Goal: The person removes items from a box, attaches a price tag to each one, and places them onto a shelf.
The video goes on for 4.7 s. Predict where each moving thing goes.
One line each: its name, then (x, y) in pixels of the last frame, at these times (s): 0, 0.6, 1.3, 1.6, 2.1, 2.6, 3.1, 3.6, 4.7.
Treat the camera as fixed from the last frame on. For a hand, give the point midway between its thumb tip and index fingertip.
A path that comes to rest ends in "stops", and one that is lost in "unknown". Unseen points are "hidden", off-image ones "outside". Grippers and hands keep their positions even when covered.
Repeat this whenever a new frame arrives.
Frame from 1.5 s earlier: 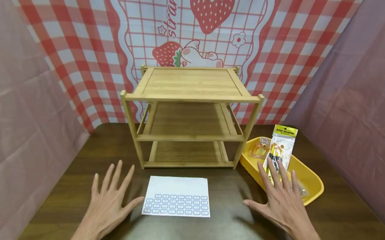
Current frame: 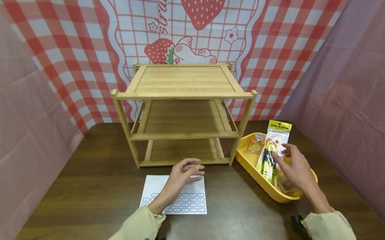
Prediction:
left hand: (203, 163) (217, 162) (229, 162) (234, 164) (240, 164) (242, 163) (247, 162) (250, 162) (251, 160)
right hand: (280, 149) (283, 149) (288, 151) (286, 153) (284, 154) (279, 155) stops

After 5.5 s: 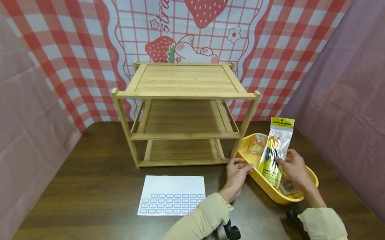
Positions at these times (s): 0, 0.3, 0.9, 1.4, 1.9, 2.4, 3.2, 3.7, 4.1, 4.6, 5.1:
pack of artist brushes: (276, 151) (278, 149) (285, 143) (293, 139) (282, 146) (268, 157) (241, 179) (232, 188) (228, 192) (227, 194) (228, 196)
left hand: (252, 162) (252, 162) (252, 162) (251, 163) (238, 167) (215, 166) (194, 163) (186, 163) (184, 166) stops
right hand: (280, 154) (282, 152) (289, 148) (293, 145) (284, 153) (271, 163) (247, 181) (237, 188) (234, 192) stops

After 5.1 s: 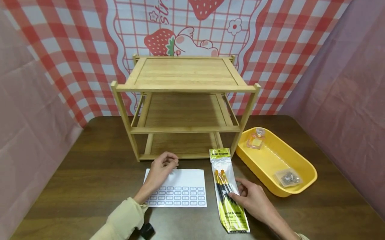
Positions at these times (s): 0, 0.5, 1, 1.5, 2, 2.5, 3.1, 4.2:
left hand: (182, 159) (177, 160) (173, 160) (162, 160) (157, 163) (155, 169) stops
right hand: (234, 187) (235, 186) (235, 182) (222, 175) (214, 169) (208, 171) (202, 170) (203, 172)

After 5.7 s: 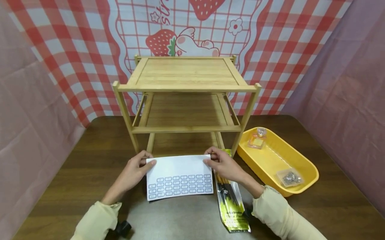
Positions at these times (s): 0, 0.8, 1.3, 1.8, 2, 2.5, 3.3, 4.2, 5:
white sheet of price labels: (179, 176) (187, 169) (191, 165) (188, 165) (185, 164) stops
small blue-bordered price sticker: (160, 180) (166, 175) (170, 168) (175, 168) (178, 167) (184, 168) (185, 168) (184, 169) (183, 170)
left hand: (159, 160) (164, 155) (173, 162) (178, 161) (181, 160) (186, 161) (188, 163) (187, 163) (184, 162)
right hand: (208, 159) (217, 150) (225, 146) (231, 142) (216, 153) (192, 168) (193, 167) (193, 169) (193, 171)

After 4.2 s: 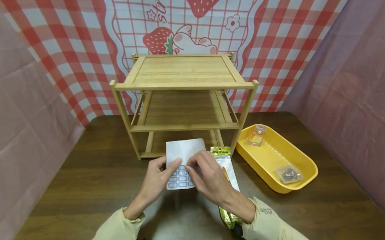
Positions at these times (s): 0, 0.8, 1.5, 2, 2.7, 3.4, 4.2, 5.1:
white sheet of price labels: (185, 163) (183, 164) (181, 169) (182, 176) stops
small blue-bordered price sticker: (182, 167) (181, 168) (195, 158) (198, 158) (198, 160) (197, 162) (195, 167) (210, 173)
left hand: (185, 161) (183, 160) (170, 162) (165, 167) (162, 168) (173, 163) (194, 166) (210, 172)
right hand: (191, 167) (191, 169) (204, 160) (208, 160) (207, 161) (206, 162) (203, 166) (218, 171)

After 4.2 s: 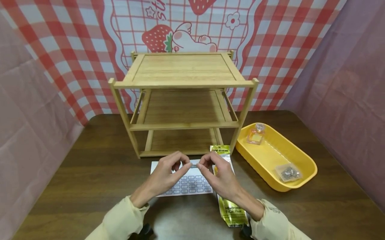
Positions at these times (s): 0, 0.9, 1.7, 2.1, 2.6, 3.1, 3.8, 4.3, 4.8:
small blue-bordered price sticker: (194, 165) (210, 172) (219, 180) (223, 182) (224, 185) stops
left hand: (194, 165) (210, 170) (219, 178) (223, 181) (224, 183) (225, 185) stops
right hand: (203, 165) (218, 170) (226, 178) (229, 180) (231, 184) stops

